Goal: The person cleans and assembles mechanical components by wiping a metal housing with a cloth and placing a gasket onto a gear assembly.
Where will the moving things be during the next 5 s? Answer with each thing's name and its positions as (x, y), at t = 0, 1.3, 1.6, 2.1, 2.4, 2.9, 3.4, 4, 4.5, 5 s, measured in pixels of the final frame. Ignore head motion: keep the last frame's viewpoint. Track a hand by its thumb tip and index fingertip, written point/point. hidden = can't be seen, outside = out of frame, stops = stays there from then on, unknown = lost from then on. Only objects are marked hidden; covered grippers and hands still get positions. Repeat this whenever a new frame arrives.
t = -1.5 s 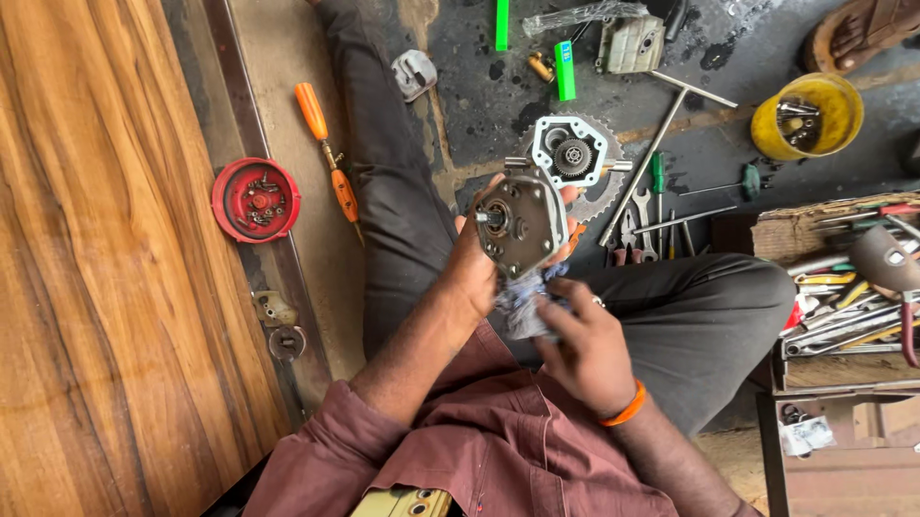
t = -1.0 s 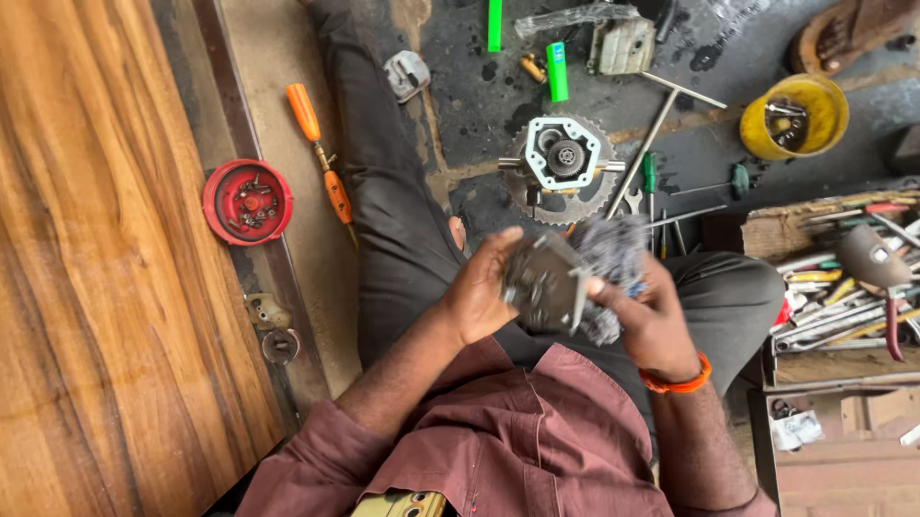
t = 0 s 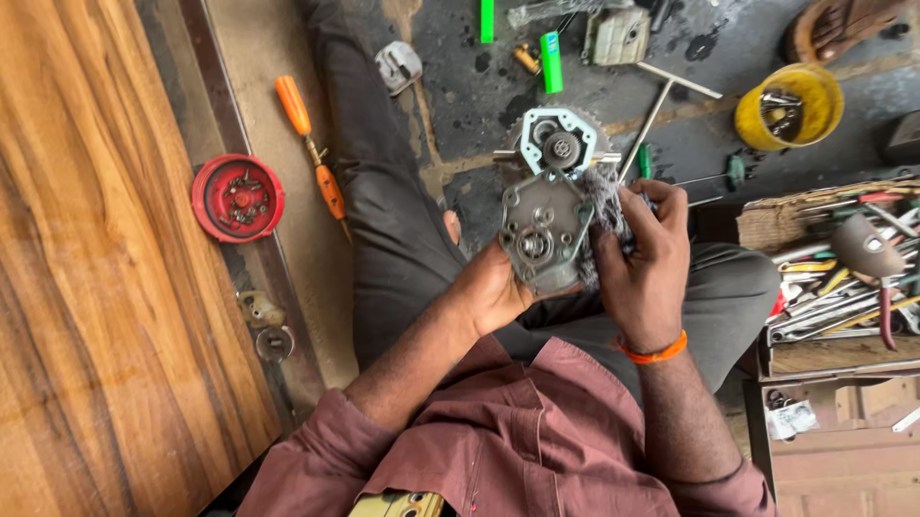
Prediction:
metal clutch housing: (546, 233) (571, 201) (561, 244) (554, 214) (550, 212) (555, 265) (571, 255) (546, 223) (539, 224) (534, 210)
grey-blue cloth: (607, 208) (638, 243) (648, 240) (558, 287) (684, 276) (588, 325) (623, 268) (601, 252) (549, 265) (559, 245)
left hand: (514, 223)/(551, 226) (531, 219)/(547, 191) (497, 208)/(551, 213) (499, 193)/(532, 191) (486, 195)/(525, 185) (510, 213)/(554, 237) (533, 238)/(554, 215) (531, 204)/(544, 198) (529, 216)/(533, 211) (541, 217)/(529, 205)
right hand: (597, 227)/(608, 190) (613, 272)/(615, 243) (631, 257)/(631, 212) (578, 296)/(580, 267) (701, 261)/(662, 251) (591, 289)/(591, 240) (606, 264)/(626, 238) (597, 259)/(623, 242) (567, 299)/(551, 269) (573, 278)/(560, 239)

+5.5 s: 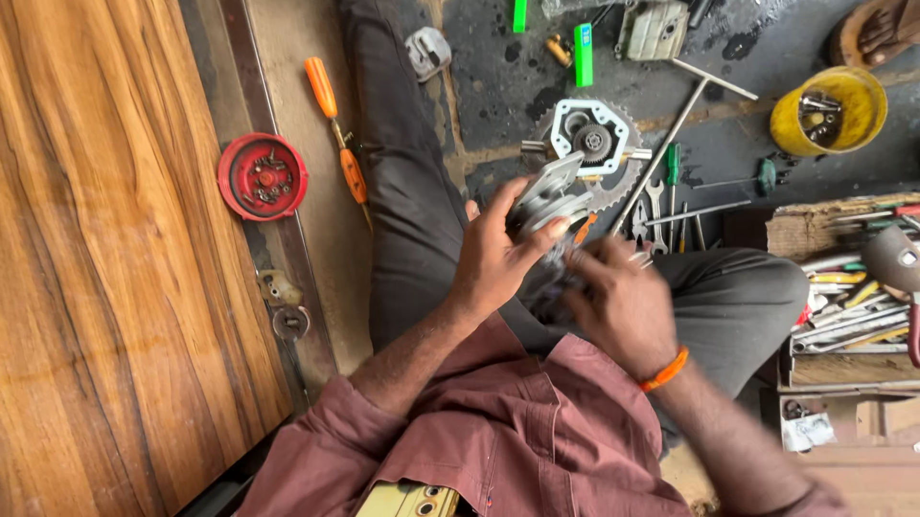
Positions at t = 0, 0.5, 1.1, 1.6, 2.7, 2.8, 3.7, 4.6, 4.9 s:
metal clutch housing: (549, 205) (562, 165) (563, 161) (572, 179) (579, 184) (571, 167) (581, 150) (513, 172) (516, 195)
grey-blue cloth: (551, 281) (554, 282) (572, 256) (597, 210) (610, 219) (605, 209) (590, 220) (545, 254) (531, 240)
left hand: (558, 223)/(542, 188) (574, 193)/(552, 148) (558, 173)/(551, 158) (575, 181)/(566, 163) (571, 193)/(562, 162) (575, 184)/(565, 156) (594, 170)/(571, 128) (469, 142)/(493, 139) (483, 153)/(504, 157)
right hand: (565, 292)/(563, 254) (556, 273)/(548, 227) (574, 256)/(593, 214) (602, 245)/(593, 199) (602, 249)/(599, 219) (604, 246)/(610, 204) (590, 240)/(618, 189) (555, 258)/(580, 237) (587, 275)/(626, 245)

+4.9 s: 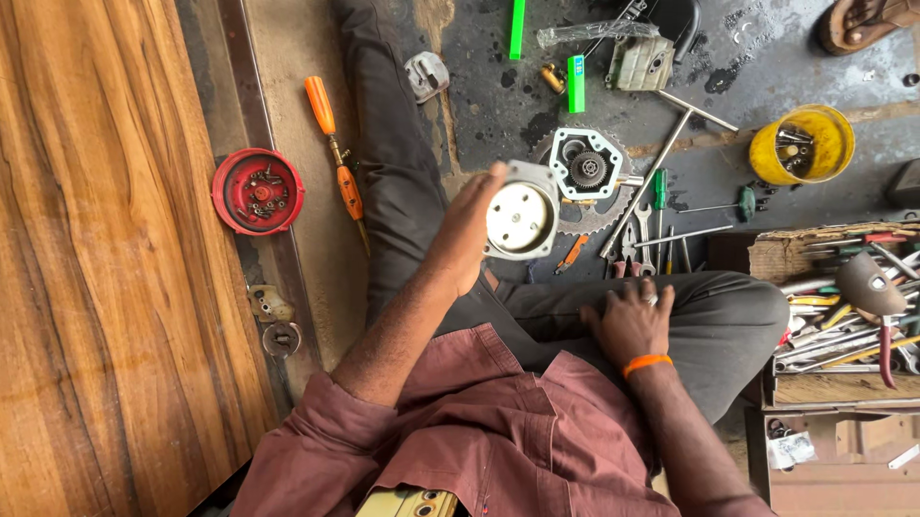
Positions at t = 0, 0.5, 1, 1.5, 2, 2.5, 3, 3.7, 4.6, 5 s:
metal clutch housing: (519, 213) (576, 273) (641, 113) (610, 127) (597, 136) (592, 142) (597, 152) (584, 153) (574, 148) (589, 153)
grey-blue cloth: (531, 257) (502, 222) stops
left hand: (489, 170)/(508, 174) (556, 193)/(583, 227) (436, 233)/(371, 203) (440, 229)/(367, 207) (439, 226)/(368, 204) (462, 220)/(404, 184) (602, 217)/(557, 131) (585, 214)/(554, 140) (583, 198)/(553, 136) (578, 210)/(561, 140)
right hand: (584, 293)/(623, 266) (553, 335)/(573, 209) (658, 112)/(652, 85) (572, 159)/(621, 92) (557, 166)/(612, 96) (557, 188)/(604, 100) (676, 253)/(712, 235) (597, 210)/(634, 160) (623, 260)/(644, 252) (602, 203)/(676, 122)

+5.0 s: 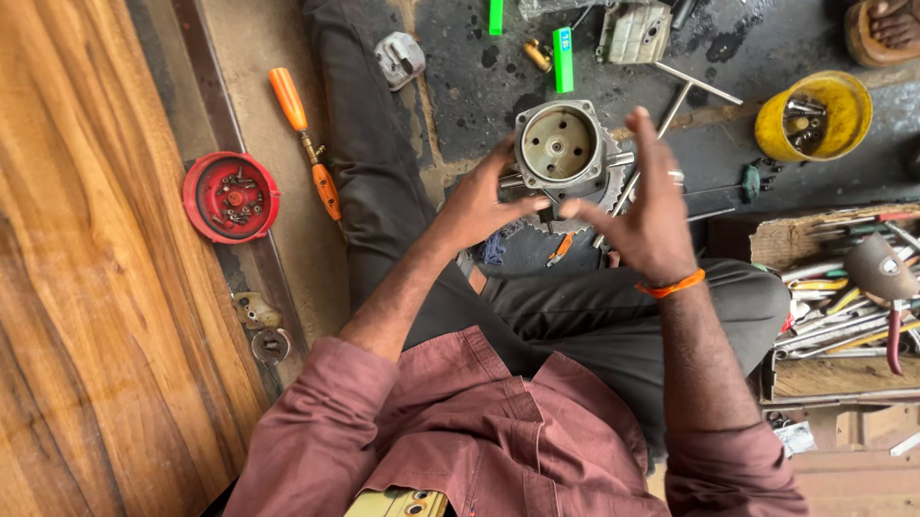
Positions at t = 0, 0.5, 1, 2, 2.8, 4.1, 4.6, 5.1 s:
gearbox with sprocket: (569, 200) (544, 206) (540, 207) (550, 193) (558, 196) (564, 187) (563, 207) (562, 188)
left hand: (550, 209)/(529, 134) (582, 222)/(530, 164) (578, 211)/(528, 169) (508, 202)/(470, 137) (526, 187)/(519, 140) (527, 191)/(521, 143) (529, 202)/(515, 145) (393, 269)/(368, 237)
right hand: (573, 202)/(648, 114) (532, 212)/(518, 95) (511, 205)/(528, 99) (606, 234)/(656, 181) (540, 202)/(604, 126) (544, 198)/(600, 143) (577, 221)/(617, 174) unknown

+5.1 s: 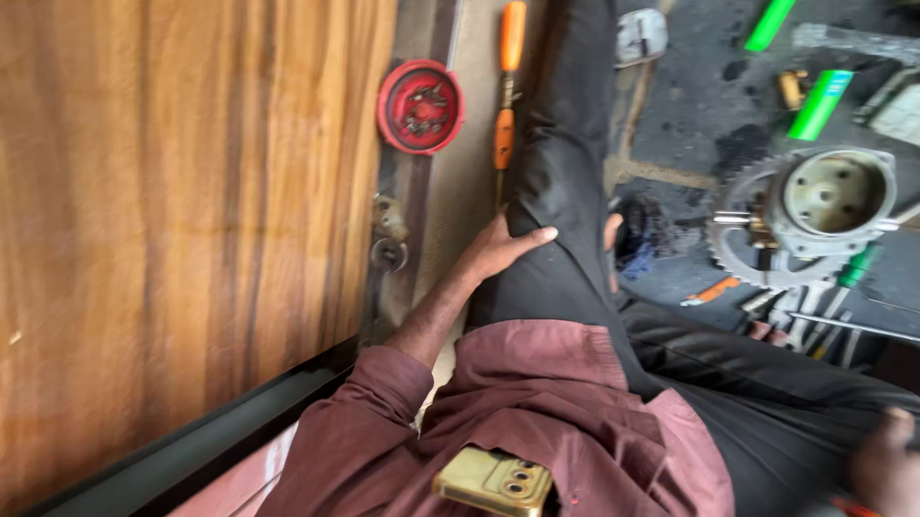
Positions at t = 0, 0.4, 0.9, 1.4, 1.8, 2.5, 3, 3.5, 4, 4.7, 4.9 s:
small dark nuts: outside outside outside outside outside outside outside outside outside (853, 246) (883, 246)
left hand: (549, 235)/(525, 195) (555, 192)/(500, 154) (550, 178)/(487, 144) (539, 162)/(477, 138) (542, 158)/(480, 134) (546, 157)/(480, 135) (551, 158)/(488, 134) (554, 157)/(492, 133) (549, 159)/(488, 136) (552, 166)/(489, 140) (550, 171)/(487, 144)

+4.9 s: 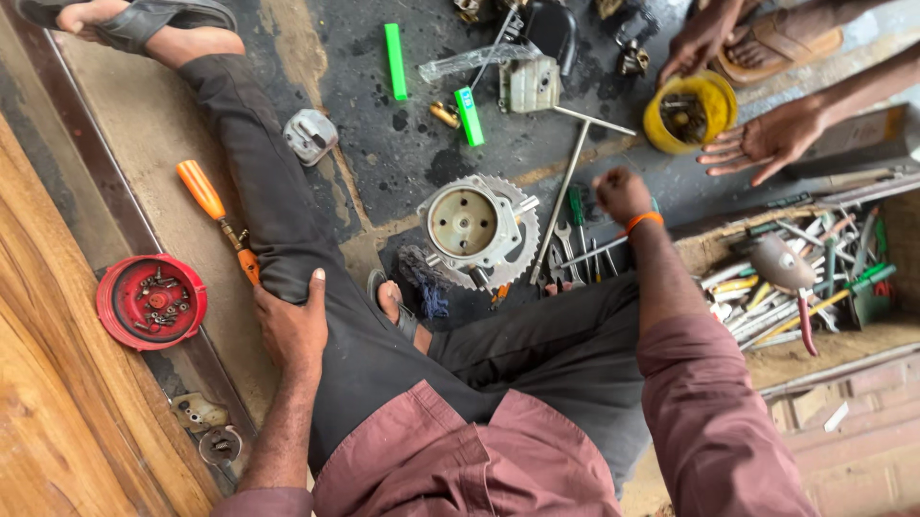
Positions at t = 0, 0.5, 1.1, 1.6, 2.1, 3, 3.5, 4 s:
metal clutch housing: (466, 223) (466, 223) (466, 223) (466, 223) (466, 223) (518, 188) (515, 184) (524, 201)
grey-blue cloth: (423, 280) (423, 280) (423, 280) (430, 265) (438, 317) (513, 253) (572, 263) (521, 270)
gearbox with sprocket: (493, 250) (493, 250) (493, 250) (493, 250) (493, 250) (536, 227) (530, 233) (537, 221)
small dark nuts: (609, 182) (780, 140) (791, 142) hidden hidden hidden hidden hidden
left hand: (323, 278)/(253, 286) (324, 272)/(254, 282) (334, 267)/(271, 280) (340, 272)/(268, 280) (430, 295)/(427, 282) (556, 218)/(526, 144) (545, 201)/(501, 146) (527, 192)/(499, 146)
right hand: (596, 183)/(602, 183) (758, 144)/(764, 135) (642, 227)/(642, 226) (449, 293)/(424, 264) (448, 370)/(439, 335) (495, 266)/(503, 270) (572, 263)/(574, 250) (523, 275)/(530, 263)

